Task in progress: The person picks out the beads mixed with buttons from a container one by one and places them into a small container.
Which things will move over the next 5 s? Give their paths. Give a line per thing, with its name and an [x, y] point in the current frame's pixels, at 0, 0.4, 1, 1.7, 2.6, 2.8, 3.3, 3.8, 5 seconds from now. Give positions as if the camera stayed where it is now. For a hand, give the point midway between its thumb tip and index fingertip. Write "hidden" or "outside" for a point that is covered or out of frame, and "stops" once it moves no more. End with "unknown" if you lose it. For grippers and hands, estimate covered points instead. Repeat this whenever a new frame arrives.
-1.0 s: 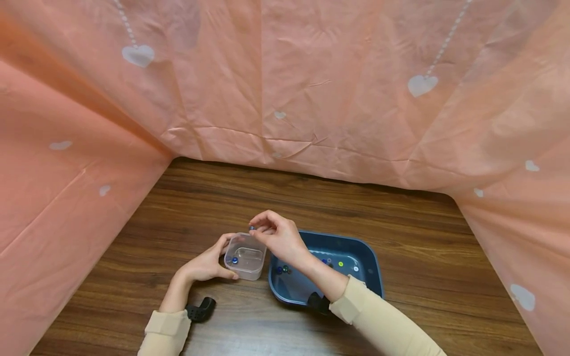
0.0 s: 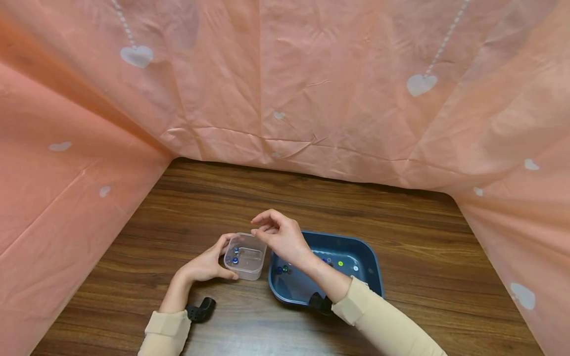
right hand: [257, 227] [259, 227] [262, 226] [266, 226] [274, 227] [275, 227] [280, 227] [283, 228] [291, 235]

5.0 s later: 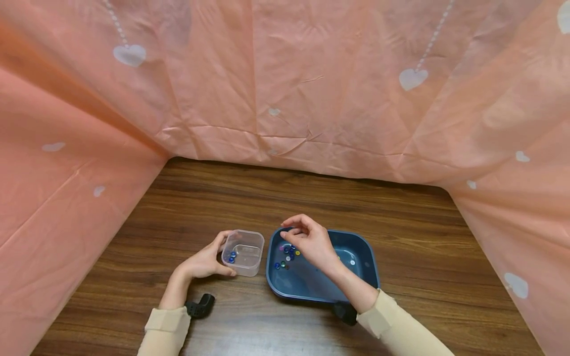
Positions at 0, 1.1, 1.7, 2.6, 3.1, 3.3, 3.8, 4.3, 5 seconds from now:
right hand: [287, 230] [289, 239] [288, 244] [289, 252] [289, 258] [289, 258] [288, 261] stops

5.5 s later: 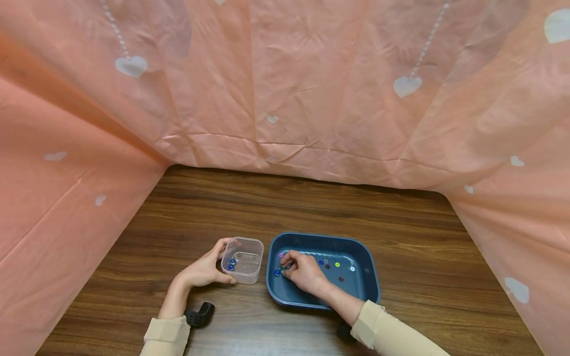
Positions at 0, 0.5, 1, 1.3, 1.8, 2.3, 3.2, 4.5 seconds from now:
green glass bead: [283, 270] [283, 269] [284, 268] [284, 267] [285, 265] [286, 263] [288, 257] [289, 250]
right hand: [288, 269] [288, 268] [288, 266] [288, 265] [289, 262] [290, 261] [293, 255] [293, 248]

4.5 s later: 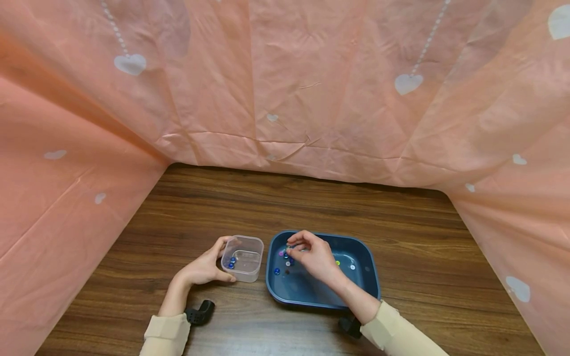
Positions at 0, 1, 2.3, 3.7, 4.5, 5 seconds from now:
green glass bead: [289, 249] [286, 246] [271, 241] [253, 235] [244, 233] [242, 233]
right hand: [293, 247] [290, 244] [276, 240] [258, 234] [249, 232] [247, 232]

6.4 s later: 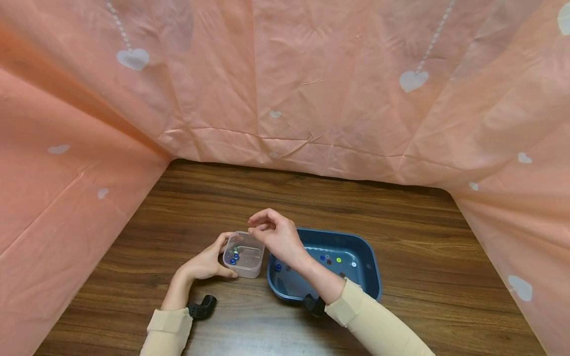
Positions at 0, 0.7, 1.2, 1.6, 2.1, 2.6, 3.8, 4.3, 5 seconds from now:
right hand: [254, 226] [258, 225] [260, 226] [263, 227] [266, 227] [270, 227] [279, 228] [282, 231] [287, 236]

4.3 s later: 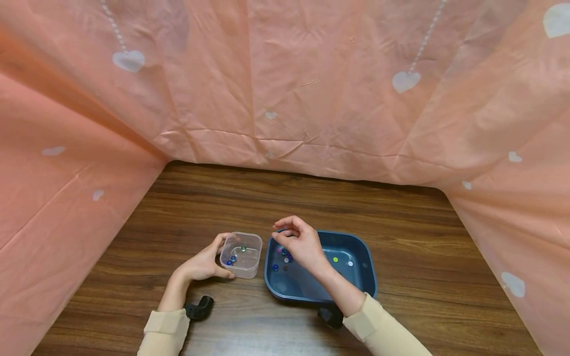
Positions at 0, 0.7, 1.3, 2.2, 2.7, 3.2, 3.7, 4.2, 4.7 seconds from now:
right hand: [279, 230] [283, 235] [284, 243] [283, 251] [282, 256] [280, 261] [280, 265] stops

